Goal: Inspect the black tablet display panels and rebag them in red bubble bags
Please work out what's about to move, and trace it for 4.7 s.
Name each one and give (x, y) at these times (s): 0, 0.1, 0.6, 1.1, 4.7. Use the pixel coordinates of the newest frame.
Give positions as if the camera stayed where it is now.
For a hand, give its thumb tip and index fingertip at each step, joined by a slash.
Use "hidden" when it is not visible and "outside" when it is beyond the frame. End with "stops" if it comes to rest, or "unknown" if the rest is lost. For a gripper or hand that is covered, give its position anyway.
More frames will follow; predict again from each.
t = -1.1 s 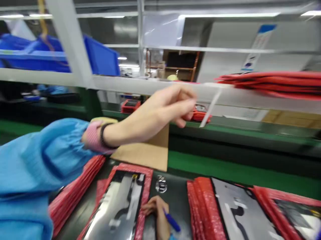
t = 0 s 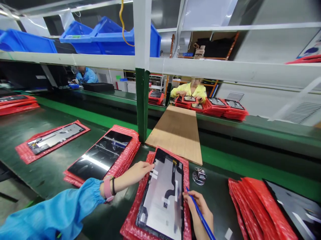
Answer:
black tablet display panel: (164, 195) (164, 195) (163, 195) (165, 189) (192, 137)
blue pen: (201, 215) (202, 216) (205, 218) (213, 223) (226, 195)
right hand: (189, 196)/(187, 194) (190, 196)/(188, 194) (192, 195)/(190, 192) (204, 194)/(197, 188) (203, 166)/(206, 153)

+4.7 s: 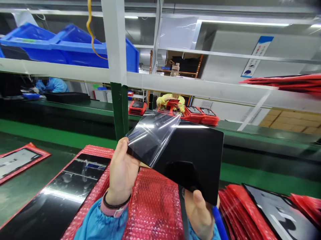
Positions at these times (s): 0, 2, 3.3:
black tablet display panel: (177, 157) (158, 158) (149, 180)
blue pen: (219, 223) (201, 210) (217, 213)
right hand: (192, 188)/(193, 171) (180, 205)/(183, 170) (186, 191)/(179, 186)

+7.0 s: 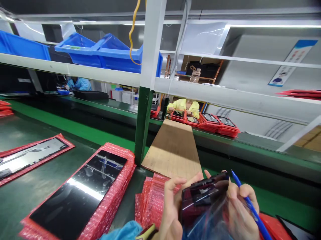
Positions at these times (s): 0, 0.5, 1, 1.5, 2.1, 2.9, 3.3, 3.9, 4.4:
black tablet display panel: (206, 210) (200, 213) (192, 213) (197, 214) (223, 223) (194, 225) outside outside (82, 199)
red bubble bag: (156, 200) (156, 200) (156, 200) (156, 200) (156, 200) (156, 200) (156, 200) outside (84, 208)
blue pen: (251, 205) (248, 208) (246, 206) (244, 204) (280, 218) (248, 227) (199, 210) (201, 223) outside
left hand: (173, 221)/(188, 184) (166, 181)/(180, 174) (170, 167)/(176, 163) (171, 165)/(177, 162) (183, 228)/(214, 195) (161, 192)/(163, 178) (139, 233)/(142, 218) (163, 226)/(163, 208) (83, 180)/(90, 167)
right hand: (229, 194)/(239, 195) (224, 189)/(234, 192) unknown

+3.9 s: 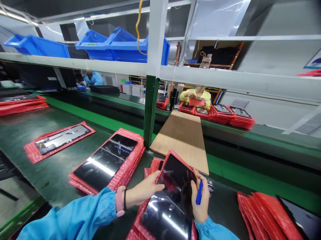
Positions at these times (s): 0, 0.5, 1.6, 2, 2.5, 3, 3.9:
black tablet display panel: (171, 200) (105, 164) (108, 159) stops
black tablet display panel: hidden (169, 201) (170, 205) (169, 205) (170, 204) (171, 203) (178, 155)
red bubble bag: (167, 201) (108, 168) (109, 162) stops
blue pen: (200, 192) (215, 210) (219, 228) (214, 229) (214, 227) (215, 229) outside
left hand: (166, 187)/(167, 177) (105, 152)/(109, 144) (156, 193)/(159, 181) (163, 180)/(159, 175) (169, 171)/(166, 178) (167, 192)/(166, 175) (169, 158)/(166, 142)
right hand: (192, 179)/(194, 175) (209, 200)/(208, 188) (207, 200)/(194, 198) (200, 198)/(195, 209) (199, 199)/(196, 208) (197, 200)/(198, 202) (256, 194)/(252, 186)

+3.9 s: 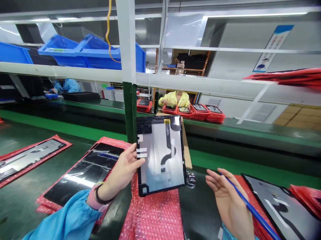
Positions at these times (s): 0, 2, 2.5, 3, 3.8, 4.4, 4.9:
black tablet display panel: (160, 155) (223, 174) (204, 162) (176, 150) (163, 163) (158, 164) (165, 174)
blue pen: (250, 207) hidden hidden (211, 191) (214, 191) (227, 193) (218, 188)
left hand: (149, 158)/(147, 144) (179, 149)/(176, 155) (160, 138)/(160, 140) (132, 130)/(134, 130) unknown

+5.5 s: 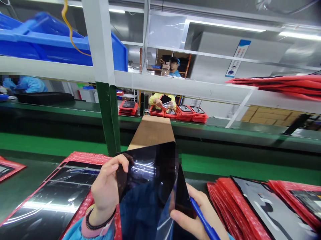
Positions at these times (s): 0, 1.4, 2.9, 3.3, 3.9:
black tablet display panel: (153, 195) (178, 205) (170, 204) (168, 206) (176, 213)
blue pen: (203, 219) (246, 202) (222, 185) (220, 188) (216, 192)
left hand: (119, 162)/(125, 173) (153, 197)/(143, 163) (145, 164)/(152, 165) (147, 162)/(152, 159) (151, 165)/(157, 165)
right hand: (170, 213)/(170, 200) (209, 196)/(214, 205) (204, 173)/(215, 176) unknown

